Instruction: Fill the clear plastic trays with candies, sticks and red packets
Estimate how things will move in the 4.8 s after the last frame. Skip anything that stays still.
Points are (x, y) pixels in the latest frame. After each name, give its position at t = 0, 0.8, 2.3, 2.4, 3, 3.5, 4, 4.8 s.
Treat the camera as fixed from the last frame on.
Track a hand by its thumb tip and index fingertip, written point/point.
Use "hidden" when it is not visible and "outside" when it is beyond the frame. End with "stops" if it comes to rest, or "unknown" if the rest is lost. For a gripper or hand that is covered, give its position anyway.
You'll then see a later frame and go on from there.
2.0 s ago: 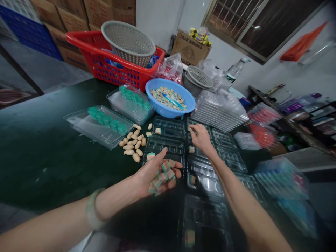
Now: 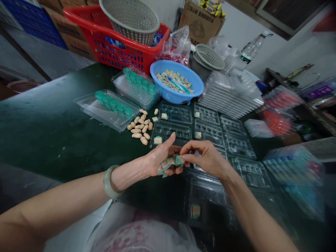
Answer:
small stack of striped candies: hidden hidden (187, 154) (187, 152) (188, 154) (187, 157) (220, 130) (227, 125)
left hand: (176, 134)/(188, 156) (174, 138)/(186, 161) (181, 145)/(187, 164) (183, 149)/(187, 163) (185, 159)/(187, 163) (183, 155)/(184, 160) (184, 151)/(186, 155) (184, 149)/(185, 152)
right hand: (183, 156)/(183, 156) (185, 169)/(178, 166) (191, 153)/(186, 153) (192, 152)/(187, 152) (194, 154)/(188, 152) (191, 161)/(186, 156) (222, 132)/(219, 130) (229, 124)/(226, 125)

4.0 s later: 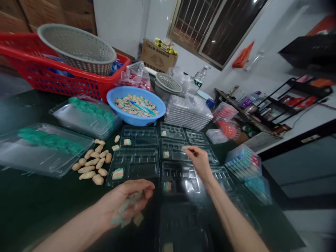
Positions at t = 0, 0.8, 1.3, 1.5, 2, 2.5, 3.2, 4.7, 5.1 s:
handful of green-striped candies: (125, 210) (126, 206) (125, 206) (126, 205) (126, 203) (126, 202) (126, 202) (128, 197) (125, 191)
small stack of striped candies: (184, 149) (193, 140) (192, 140) (191, 141) (192, 141) (192, 140) (192, 141) hidden (184, 148)
left hand: (149, 183)/(152, 187) (149, 180)/(151, 183) (149, 180)/(151, 183) (148, 178)/(150, 182) (147, 177)/(150, 182) (147, 176)/(150, 181) (147, 176)/(150, 181) (135, 167)/(144, 171) (128, 163)/(140, 167)
right hand: (186, 150)/(184, 148) (194, 139)/(193, 140) (197, 143)/(193, 139) (195, 145)/(191, 141) (196, 143)/(193, 142) (195, 140)/(192, 137) (195, 140)/(194, 142) (174, 156)/(172, 147) (126, 208)/(124, 196)

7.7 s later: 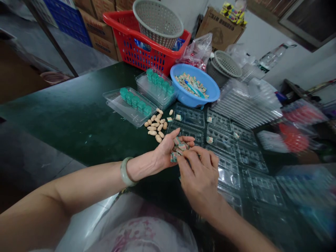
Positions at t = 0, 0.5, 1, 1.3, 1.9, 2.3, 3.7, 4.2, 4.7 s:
small stack of striped candies: hidden hidden hidden hidden (191, 147) (182, 162) (175, 158) (179, 156) (227, 165)
left hand: (180, 130)/(191, 138) (182, 131)/(188, 139) (183, 131)/(185, 140) (184, 132)/(184, 141) (187, 137)/(192, 144) (187, 136)/(192, 144) (184, 133)/(185, 142) (186, 133)/(188, 141) (186, 135)/(193, 140)
right hand: (183, 159)/(177, 159) (189, 154)/(184, 148) (187, 150)/(182, 150) (183, 152)/(182, 152) (195, 146)/(194, 147) (186, 159)/(184, 162) (178, 163)/(179, 163) (178, 158)/(178, 158) (217, 167)/(214, 164)

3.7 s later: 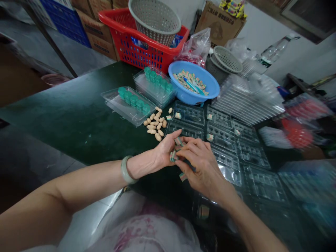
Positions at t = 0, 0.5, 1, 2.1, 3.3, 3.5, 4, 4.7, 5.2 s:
handful of green-striped candies: (177, 146) (179, 142) (180, 143) (182, 145) (184, 146) (184, 146) (184, 147) (187, 149) (186, 149)
small stack of striped candies: (173, 156) (176, 154) (209, 160) (247, 151) (245, 153) (245, 154) (244, 154) (247, 158) (247, 158)
left hand: (183, 131)/(185, 140) (185, 131)/(187, 138) (185, 133)/(193, 138) (187, 136)/(193, 140) (191, 137)/(197, 142) (191, 137)/(197, 143) (191, 136)/(197, 142) (187, 130)/(204, 143) (186, 130)/(204, 144)
right hand: (177, 161)/(178, 160) (177, 156)/(177, 156) (216, 164)/(213, 161) (251, 152)/(248, 154) (251, 159)/(244, 158) (252, 160)/(245, 157) (251, 158)/(243, 155) (216, 158)/(210, 153) (199, 155)/(196, 159)

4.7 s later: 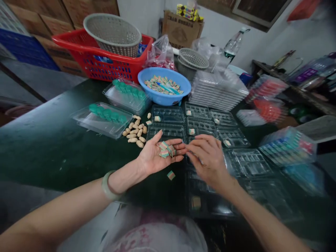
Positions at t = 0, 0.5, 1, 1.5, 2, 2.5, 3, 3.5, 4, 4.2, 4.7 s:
handful of green-striped candies: (167, 150) (165, 150) (165, 153) (166, 153) (166, 158) (166, 160) (165, 159) stops
small stack of striped candies: hidden hidden hidden (173, 152) (169, 154) (168, 154) (174, 154) (176, 149) (175, 163) (175, 160) (179, 154)
left hand: (163, 132)/(181, 140) (163, 131)/(180, 141) (165, 133)/(180, 143) (164, 133)/(179, 144) (167, 135)/(182, 147) stops
right hand: (192, 151)/(187, 148) (178, 153)/(176, 157) (174, 151)/(171, 152) (178, 151)/(177, 154) (173, 151)/(172, 155) (170, 151)/(167, 152) (178, 151)/(176, 153) (179, 149)/(178, 149) (181, 162)/(176, 163) (180, 160)/(176, 162) (182, 153)/(181, 151)

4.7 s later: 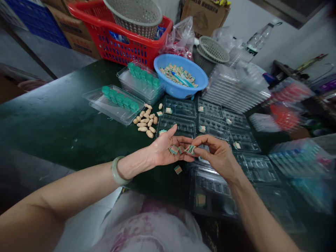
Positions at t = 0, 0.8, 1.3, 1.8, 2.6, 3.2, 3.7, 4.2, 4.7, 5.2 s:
small stack of striped candies: (191, 149) (189, 154) (182, 155) (183, 154) (276, 178) (256, 170) (259, 171) (255, 169) (252, 170) (249, 171)
left hand: (178, 127)/(194, 141) (178, 127)/(193, 141) (180, 129)/(195, 145) (182, 129)/(196, 145) (188, 139)/(188, 143) (183, 133)/(187, 140) (184, 135)/(189, 141) (184, 135)/(190, 142) (185, 135)/(191, 142) (183, 129)/(198, 144)
right hand: (195, 149)/(194, 147) (192, 153)/(191, 152) (185, 153)/(181, 154) (185, 156)/(186, 155) (277, 179)/(274, 177) (258, 171)/(255, 171) (267, 172)/(258, 170) (262, 172)/(256, 172) (260, 170)/(256, 173) (253, 163)/(248, 160)

